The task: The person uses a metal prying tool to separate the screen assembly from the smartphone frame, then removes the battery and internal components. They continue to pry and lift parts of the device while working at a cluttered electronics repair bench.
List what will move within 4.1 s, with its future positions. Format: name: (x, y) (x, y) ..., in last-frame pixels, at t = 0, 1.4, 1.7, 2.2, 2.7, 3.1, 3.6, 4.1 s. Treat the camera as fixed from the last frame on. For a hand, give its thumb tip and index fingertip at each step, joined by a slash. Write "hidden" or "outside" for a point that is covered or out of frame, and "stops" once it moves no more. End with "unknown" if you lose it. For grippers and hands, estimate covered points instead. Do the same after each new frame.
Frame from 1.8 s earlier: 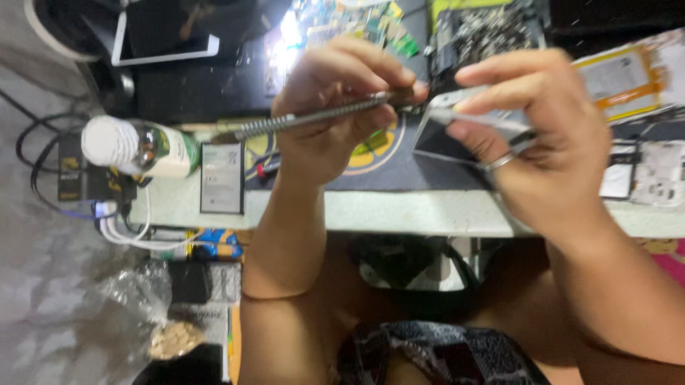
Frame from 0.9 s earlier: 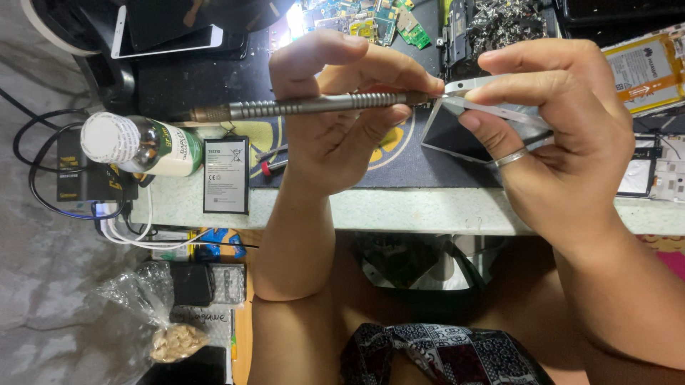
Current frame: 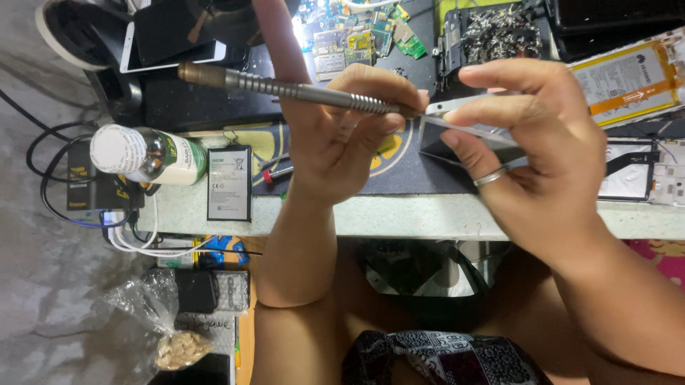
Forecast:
metal prying tool: (300, 93) (308, 99) (314, 113) (321, 101) (318, 104) (324, 124) (325, 101) (323, 104)
white phone frame: (482, 118) (496, 116) (494, 112) (491, 112) (485, 109) (486, 107) (485, 102) (485, 102)
left hand: (390, 118)/(266, 22) (397, 123)/(371, 91) (411, 123)/(380, 97) (413, 117)/(381, 90) (399, 114)/(364, 87) (413, 119)/(378, 104) (403, 117)/(372, 91) (411, 114)/(375, 93)
right hand: (440, 136)/(462, 118) (448, 136)/(463, 118) (459, 131)/(467, 115) (460, 132)/(473, 113) (467, 126)/(484, 120) (465, 126)/(482, 118) (494, 133)/(499, 114) (495, 131)/(497, 113)

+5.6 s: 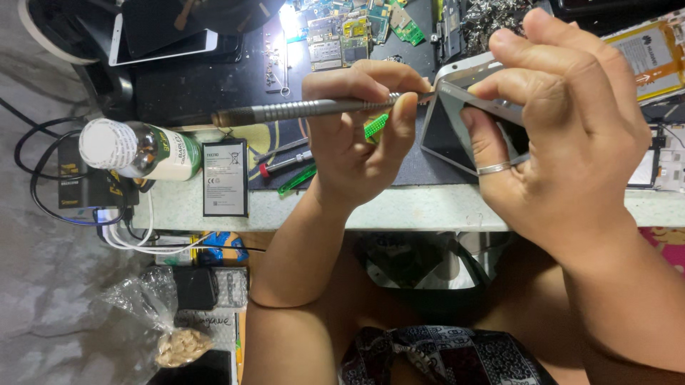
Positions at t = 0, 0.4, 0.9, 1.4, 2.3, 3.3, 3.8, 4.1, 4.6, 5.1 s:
metal prying tool: (319, 107) (342, 105) (316, 82) (391, 80) (419, 103) (490, 130) (414, 100) (383, 71) (380, 66) (385, 127)
phone screen assembly: (476, 130) (479, 115) (495, 106) (521, 77) (525, 85) (521, 91) (450, 96) (415, 79) (404, 72) (398, 90)
white phone frame: (487, 91) (481, 73) (485, 57) (495, 43) (505, 45) (551, 61) (533, 96) (528, 95) (523, 81) (529, 92)
left hand: (410, 104)/(370, 90) (422, 99)/(400, 89) (394, 97)/(369, 83) (434, 104)/(420, 93) (442, 113)/(436, 83) (510, 164)/(446, 48) (465, 152)/(446, 50) (416, 116)/(426, 32) (443, 144)/(414, 34) (429, 169)/(426, 39)
right hand: (496, 118)/(500, 106) (517, 109)/(522, 97) (525, 91)/(548, 75) (588, 67)/(610, 54) (604, 73)/(617, 82) (552, 78)/(582, 46) (588, 57)/(578, 34) (609, 40)/(595, 44) (607, 50)/(593, 73) (611, 37)/(594, 63)

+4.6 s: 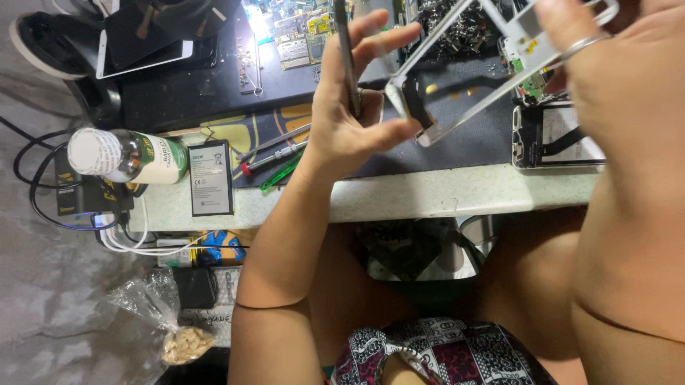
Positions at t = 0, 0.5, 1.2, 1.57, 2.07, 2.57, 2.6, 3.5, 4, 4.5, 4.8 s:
metal prying tool: (347, 56) (354, 111) hidden hidden (323, 46) (334, 64) (334, 66) hidden hidden hidden (258, 212)
phone screen assembly: (369, 59) (363, 75) (359, 56) (356, 50) (387, 54) (407, 75) (407, 80) hidden hidden hidden (145, 37)
white phone frame: (487, 59) (505, 73) (540, 75) (490, 204) (472, 207) (487, 235) (490, 239) (499, 229) (493, 224) (475, 200) (469, 159)
left hand: (413, 124)/(376, 23) (397, 147)/(387, 27) (304, 59)/(397, 67) (300, 52)/(394, 74) (334, 73)/(372, 54) (392, 101)/(375, 47) (391, 98)/(375, 46) unknown
right hand: (560, 20)/(552, 44) (576, 11)/(564, 38) outside/(602, 19) (411, 123)/(414, 123) (407, 105)/(405, 114) (427, 138)/(431, 155) (429, 143)/(435, 161) (456, 173)/(446, 153) (451, 162)/(450, 152) (466, 132)/(459, 121) (498, 82)/(491, 74)

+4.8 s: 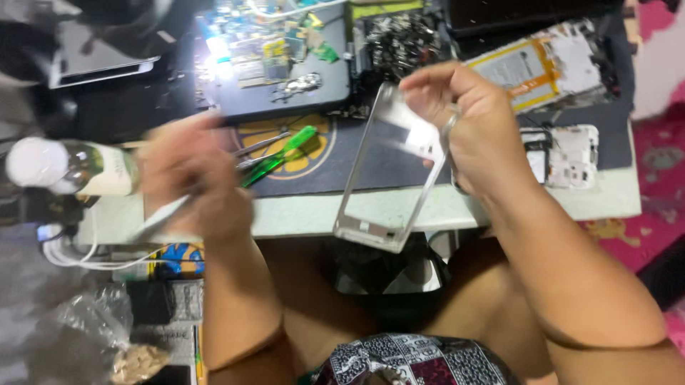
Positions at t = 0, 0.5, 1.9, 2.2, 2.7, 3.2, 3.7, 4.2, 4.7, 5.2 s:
metal prying tool: (171, 211) (364, 65) (373, 76) (373, 73) (372, 73) (366, 54) (360, 53) (365, 65) (358, 57) (320, 32)
white phone frame: (394, 166) (413, 104) (386, 107) (389, 101) (388, 101) (391, 103) (385, 99) (390, 95) (387, 99) (373, 76)
left hand: (217, 128)/(205, 114) (374, 101)/(377, 104) (375, 104)/(376, 109) (375, 101)/(372, 106) (377, 99)/(370, 104) (375, 96)/(377, 102) (373, 90)/(375, 97) (374, 100)/(378, 101) (373, 96)/(379, 101) (346, 65)/(356, 72)
right hand: (414, 96)/(410, 88) (472, 46)/(462, 19) (446, 48)/(436, 34) (443, 40)/(448, 30) (443, 37)/(450, 37) (443, 41)/(460, 42) (445, 26)/(445, 14) (450, 29)/(451, 27) (460, 35)/(458, 35) (441, 34)/(455, 36)

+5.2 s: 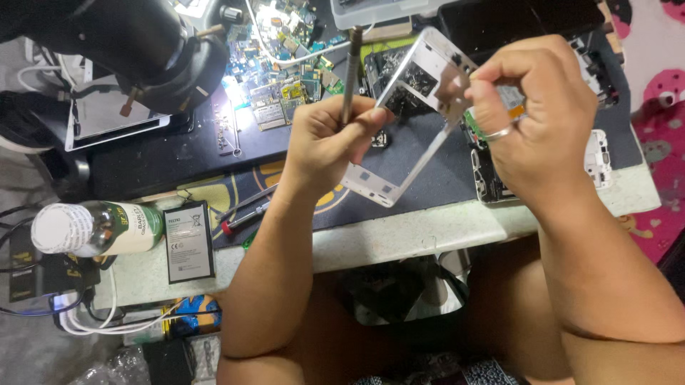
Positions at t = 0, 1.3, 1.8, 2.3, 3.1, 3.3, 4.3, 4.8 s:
metal prying tool: (350, 86) (302, 77) (306, 64) (316, 73) (472, 246) (473, 264) (436, 346) (447, 324)
white phone frame: (407, 120) (371, 87) (382, 73) (431, 113) (509, 174) (483, 182) hidden hidden
phone chassis with battery and black flex cable: (541, 166) (541, 166) (541, 166) (541, 166) (541, 166) (541, 166) (541, 166) (518, 186)
left hand: (377, 112)/(385, 116) (329, 87)/(342, 82) (341, 89)/(351, 81) (347, 89)/(355, 75) (462, 249)/(474, 208) (453, 235)/(472, 219) (407, 327)/(396, 319) (411, 313)/(407, 302)
right hand: (474, 80)/(488, 81) (406, 144)/(414, 143) (409, 137)/(419, 132) (641, 89)/(643, 78) (586, 218)/(566, 177) (579, 234)/(547, 174) (525, 219)/(525, 173) (541, 213)/(542, 166)

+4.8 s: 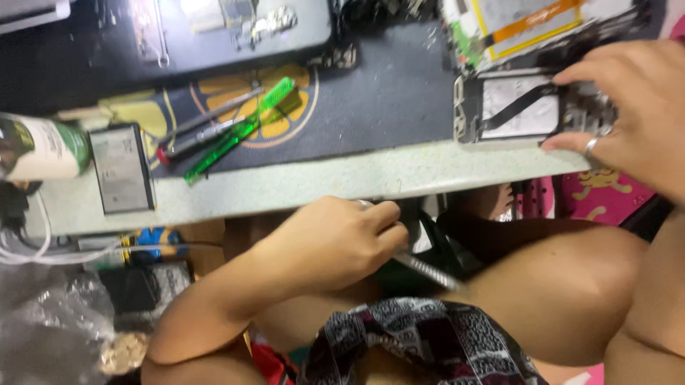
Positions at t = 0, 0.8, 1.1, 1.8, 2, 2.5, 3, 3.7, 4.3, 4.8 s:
metal prying tool: (417, 267) (398, 80) outside outside outside (324, 45) outside hidden hidden hidden
phone chassis with battery and black flex cable: (535, 106) (507, 128) outside outside outside (366, 111) (382, 120) (360, 115) (371, 113) (371, 113)
left hand: (379, 253)/(376, 242) (419, 117)/(421, 86) (378, 31)/(385, 33) outside/(350, 12) (339, 2)/(344, 15) (327, 79)/(303, 97) (293, 19)/(281, 42) (225, 15)/(260, 40) (212, 15)/(261, 40) (190, 20)/(274, 53)
right hand: (553, 143)/(571, 79) (515, 184)/(544, 101) (528, 76)/outside (464, 18)/outside (469, 8)/outside (578, 24)/(573, 58) (404, 150)/(402, 117) (359, 154)/(347, 121) (418, 93)/(414, 83) (404, 126)/(393, 88)

